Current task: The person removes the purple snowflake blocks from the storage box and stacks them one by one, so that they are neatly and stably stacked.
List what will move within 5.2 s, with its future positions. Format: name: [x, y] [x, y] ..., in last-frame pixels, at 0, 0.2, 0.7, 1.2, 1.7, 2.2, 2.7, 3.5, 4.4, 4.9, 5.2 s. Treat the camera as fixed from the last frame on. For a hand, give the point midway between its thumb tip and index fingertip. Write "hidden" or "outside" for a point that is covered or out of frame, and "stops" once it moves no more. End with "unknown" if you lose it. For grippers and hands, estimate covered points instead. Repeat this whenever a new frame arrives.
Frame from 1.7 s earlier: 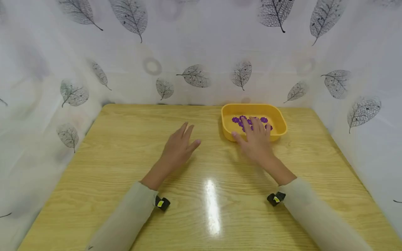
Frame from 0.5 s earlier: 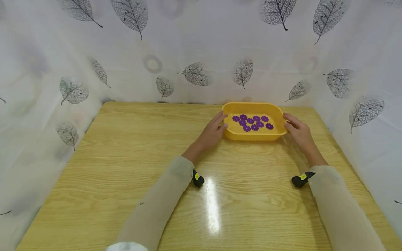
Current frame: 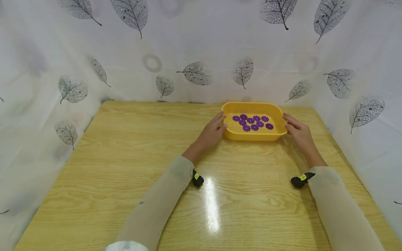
yellow plastic storage box: [254, 121] [253, 122] [244, 125] [226, 130] [214, 135] [207, 137] stops
purple snowflake block: [236, 119] [235, 119] [227, 122] [211, 126] [200, 131] [194, 133] stops
purple snowflake block: [242, 123] [241, 123] [233, 126] [218, 131] [206, 135] [199, 138] [204, 140] stops
purple snowflake block: [246, 128] [246, 129] [237, 133] [221, 137] [209, 142] [202, 145] stops
left hand: [226, 119] [225, 120] [213, 123] [195, 128] [181, 135] [174, 138] [174, 139] [176, 131] [196, 128] stops
right hand: [285, 119] [285, 120] [275, 125] [259, 129] [246, 134] [241, 137] [240, 130] stops

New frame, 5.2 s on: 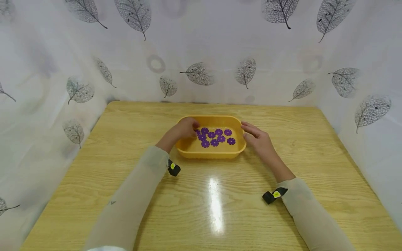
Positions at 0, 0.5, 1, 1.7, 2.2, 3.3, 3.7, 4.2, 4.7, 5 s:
purple snowflake block: [197, 132] [198, 132] [200, 133] [202, 135] [202, 135] [203, 134] [204, 134] [205, 127] [200, 119] [198, 119]
left hand: [198, 131] [199, 133] [200, 133] [201, 135] [202, 135] [204, 135] [205, 135] [207, 130] [202, 120] [199, 119]

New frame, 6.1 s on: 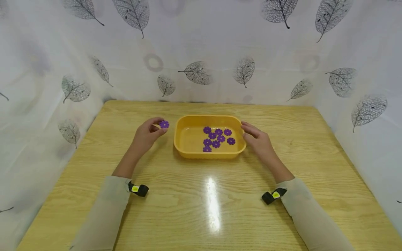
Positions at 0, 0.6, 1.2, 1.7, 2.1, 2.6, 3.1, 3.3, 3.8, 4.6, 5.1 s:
purple snowflake block: [164, 124] [155, 137] [155, 139] stops
left hand: [165, 124] [155, 137] [155, 139] [156, 138] [168, 132] [201, 133] [208, 140] [207, 143] [207, 143] [208, 141] [210, 140]

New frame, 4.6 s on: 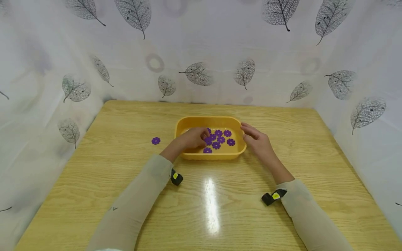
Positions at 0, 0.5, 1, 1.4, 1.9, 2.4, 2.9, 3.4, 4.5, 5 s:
purple snowflake block: [208, 140] [208, 140] [210, 138] [213, 136] [211, 125] [180, 125] [162, 133] [155, 139] stops
left hand: [208, 142] [210, 141] [212, 141] [214, 137] [212, 126] [180, 125] [162, 133] [155, 139] stops

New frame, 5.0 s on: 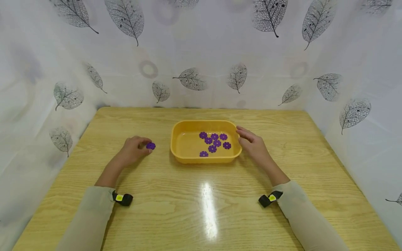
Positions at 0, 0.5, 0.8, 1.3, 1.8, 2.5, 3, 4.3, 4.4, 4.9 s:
left hand: [150, 145] [150, 146] [150, 144] [166, 138] [197, 143] [204, 153] [204, 148] stops

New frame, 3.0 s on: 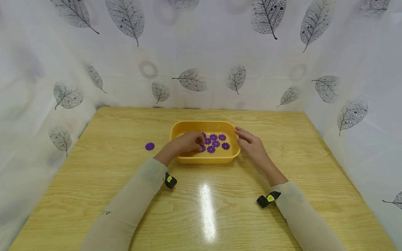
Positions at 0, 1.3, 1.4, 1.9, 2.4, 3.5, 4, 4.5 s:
purple snowflake block: [202, 149] [203, 148] [204, 147] [204, 147] [205, 147] [204, 148] [205, 148] [207, 142]

